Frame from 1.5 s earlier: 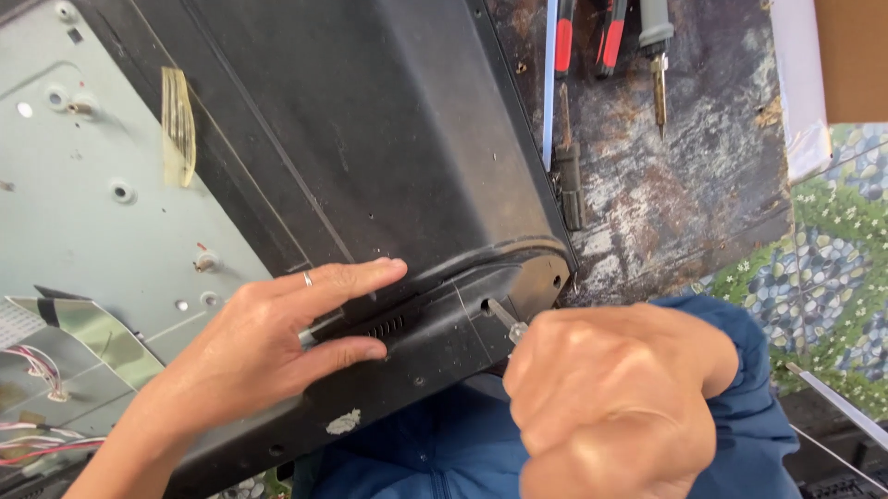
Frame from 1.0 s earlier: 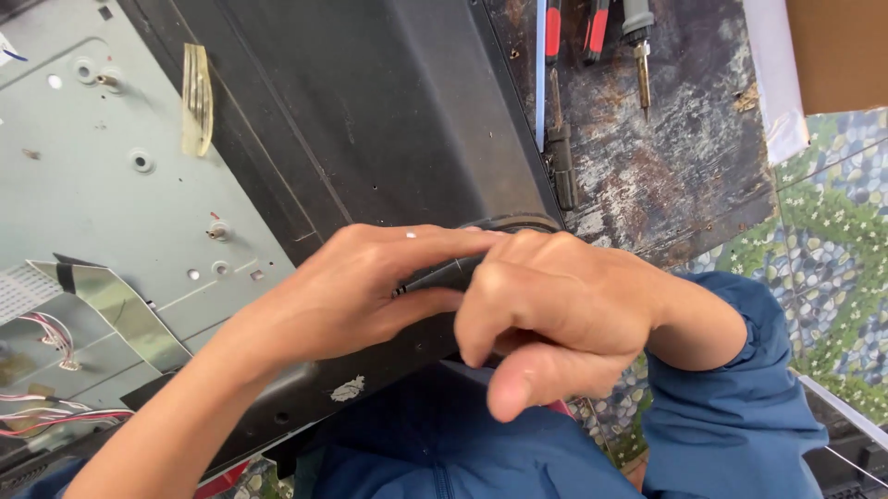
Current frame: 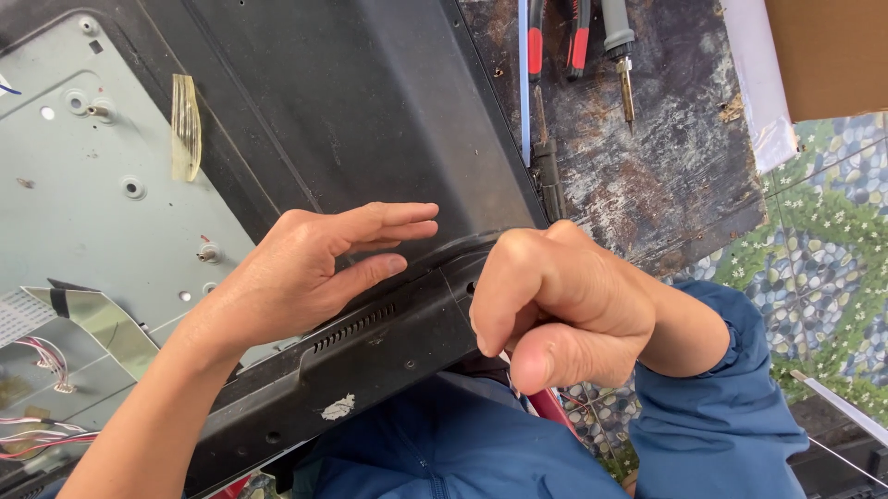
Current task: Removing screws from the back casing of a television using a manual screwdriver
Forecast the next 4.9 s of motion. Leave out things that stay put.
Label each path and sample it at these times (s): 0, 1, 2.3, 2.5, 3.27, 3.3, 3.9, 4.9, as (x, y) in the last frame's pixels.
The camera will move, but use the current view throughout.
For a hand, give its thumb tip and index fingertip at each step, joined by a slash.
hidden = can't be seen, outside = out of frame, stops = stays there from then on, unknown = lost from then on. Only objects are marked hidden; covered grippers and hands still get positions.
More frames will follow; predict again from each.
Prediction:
left hand: (399, 265)/(435, 210) (415, 291)/(446, 227) (489, 313)/(477, 318) (495, 312)/(476, 315) (500, 303)/(474, 311) (496, 302)/(473, 310) (496, 314)/(504, 304) (512, 302)/(482, 275)
right hand: (525, 365)/(492, 335) (523, 380)/(490, 343) (512, 331)/(518, 356) (519, 346)/(532, 349) (535, 326)/(533, 353) (538, 321)/(525, 346) (555, 324)/(537, 364) (534, 298)/(529, 306)

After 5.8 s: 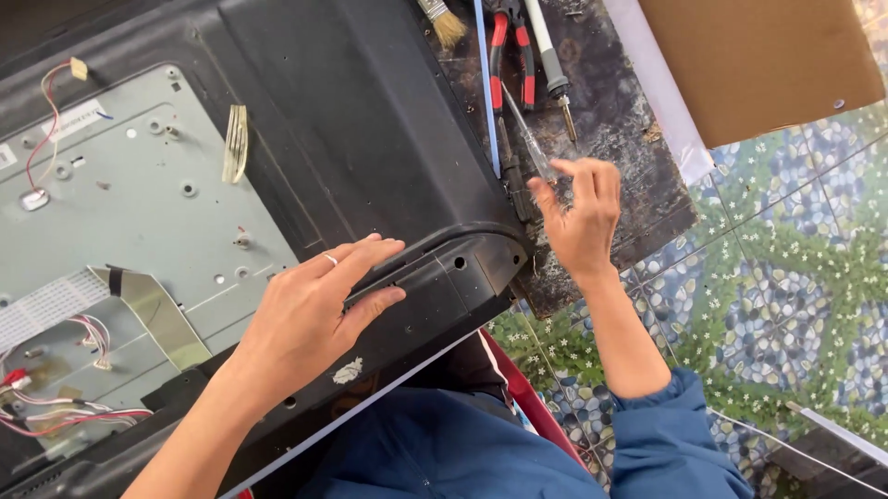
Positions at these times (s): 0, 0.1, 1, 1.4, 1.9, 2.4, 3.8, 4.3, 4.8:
black-handled screwdriver: (513, 175) (513, 175) (491, 247) (466, 249) (438, 251) (491, 265) (455, 260) stops
left hand: (396, 298)/(399, 251) (398, 295)/(404, 247) (399, 245)/(424, 210) (405, 256)/(430, 222) (448, 273)/(485, 236) (483, 281)/(496, 253) (490, 275)/(467, 264) (456, 266)/(466, 257) (474, 266)/(500, 252)
right hand: (530, 184)/(550, 166) (510, 204)/(534, 186) (520, 277)/(520, 259) (509, 272)/(511, 293) (499, 272)/(496, 279) (475, 313)/(490, 234) (489, 262)/(496, 268) (503, 268)/(481, 284) (514, 265)/(504, 285)

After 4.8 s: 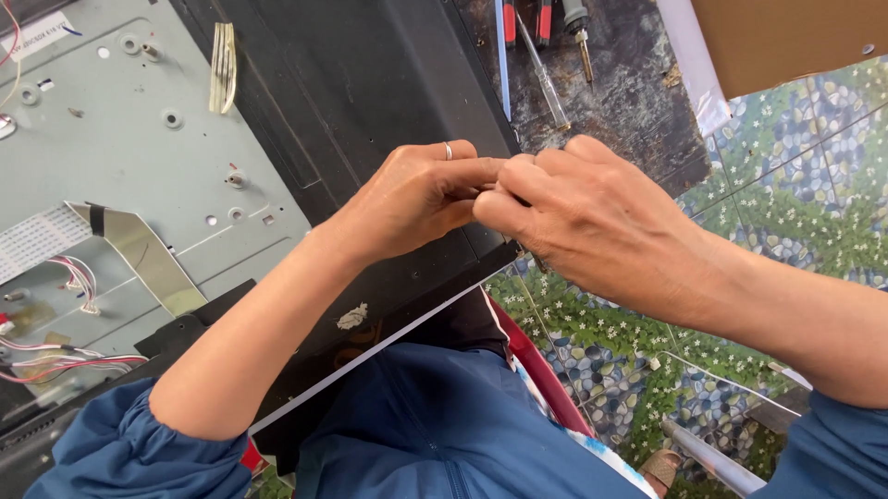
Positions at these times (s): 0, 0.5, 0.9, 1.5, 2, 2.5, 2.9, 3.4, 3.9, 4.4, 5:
black-handled screwdriver: (473, 195) (478, 200) (482, 204) (522, 192) (529, 205) (496, 185) (497, 186) (498, 188) (499, 190) (493, 197) (486, 207)
left hand: (486, 203)/(515, 187) (478, 211)/(488, 198) (368, 274)/(371, 201) (408, 294)/(377, 247) (408, 289)/(374, 250) (410, 286)/(375, 250) (410, 291)/(375, 246) (415, 244)/(423, 177) (484, 210)/(483, 196) (475, 213)/(458, 214) (493, 223)/(476, 207)
right hand: (531, 199)/(521, 220) (530, 193)/(501, 213) (486, 213)/(526, 200) (575, 186)/(562, 184) (567, 237)/(548, 196) (532, 182)/(529, 191) (500, 190)/(522, 228) (498, 189)/(507, 207) (487, 224)/(478, 153) (522, 118)/(500, 143) (498, 158)/(514, 138)

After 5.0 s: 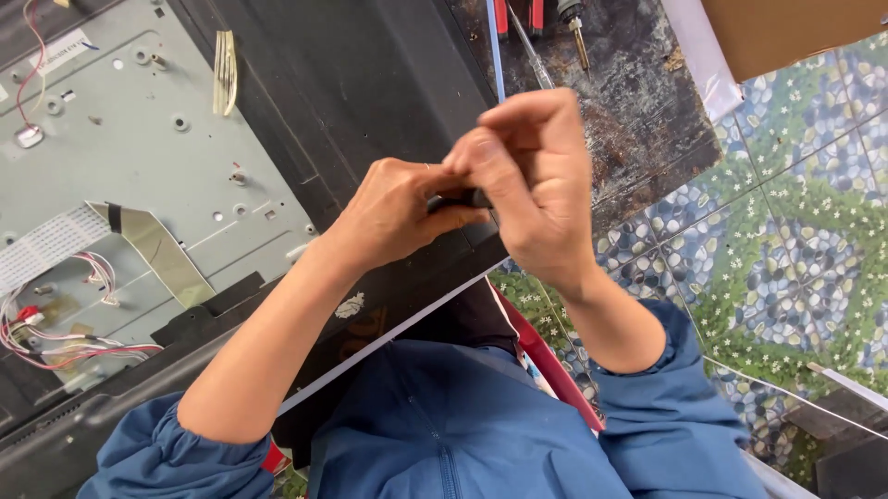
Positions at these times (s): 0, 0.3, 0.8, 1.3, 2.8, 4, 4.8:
left hand: (483, 215)/(466, 201) (464, 205)/(452, 206) (463, 202)/(452, 197) (477, 202)/(472, 193) (482, 202)/(470, 185) (488, 203)/(468, 192) (483, 201)/(494, 188)
right hand: (467, 147)/(482, 126) (465, 134)/(463, 134) (438, 143)/(448, 128) (474, 120)/(476, 123) (482, 116)/(477, 121) (480, 198)/(481, 201) (534, 187)/(488, 203)

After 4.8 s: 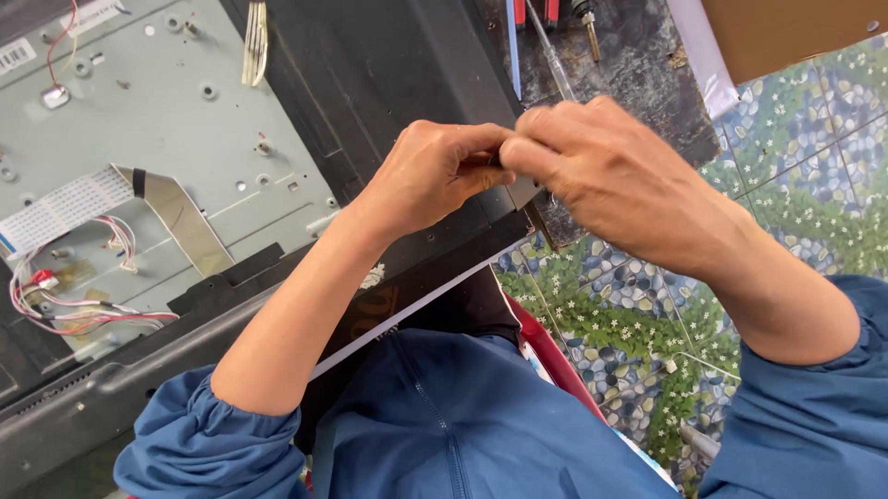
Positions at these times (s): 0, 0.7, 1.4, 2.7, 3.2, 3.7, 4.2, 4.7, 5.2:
black-handled screwdriver: (495, 158) (505, 152) (517, 144) (505, 131) (503, 137) (505, 144) (507, 150) (493, 146) (500, 146)
left hand: (506, 172)/(518, 159) (512, 165)/(507, 168) (469, 161)/(489, 111) (454, 192)/(477, 155) (455, 196)/(476, 158) (475, 173)/(503, 128) (489, 166)/(494, 147) (487, 170)/(494, 144) (504, 170)/(500, 162)
right hand: (562, 153)/(517, 168) (544, 151)/(524, 175) (522, 165)/(524, 125) (515, 160)/(512, 133) (501, 159)/(506, 137) (525, 148)/(504, 144) (494, 169)/(501, 98) (496, 155)/(526, 145) (547, 141)/(517, 162)

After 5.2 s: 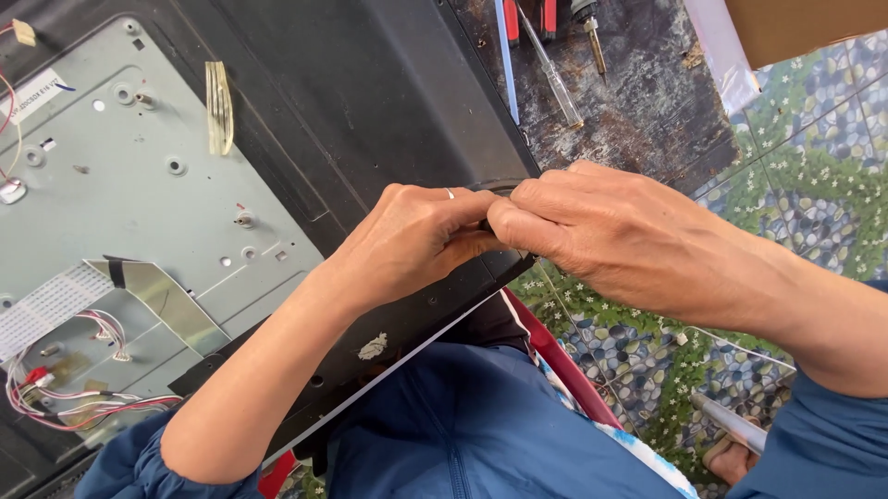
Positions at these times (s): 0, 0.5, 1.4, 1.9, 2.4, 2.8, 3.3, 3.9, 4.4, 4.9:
left hand: (506, 238)/(501, 226) (518, 236)/(496, 220) (512, 234)/(505, 209) (516, 225)/(495, 224) (518, 229)/(505, 208) (478, 234)/(460, 238) (511, 225)/(480, 226) (465, 230)/(461, 219) (501, 233)/(479, 223) (434, 249)/(449, 194)
right hand: (552, 215)/(521, 242) (509, 244)/(554, 219) (503, 262)/(518, 200) (551, 209)/(536, 242) (592, 171)/(537, 167) (454, 218)/(439, 197) (495, 206)/(501, 168) (439, 215)/(424, 211) (491, 171)/(488, 153) (526, 225)/(487, 201)

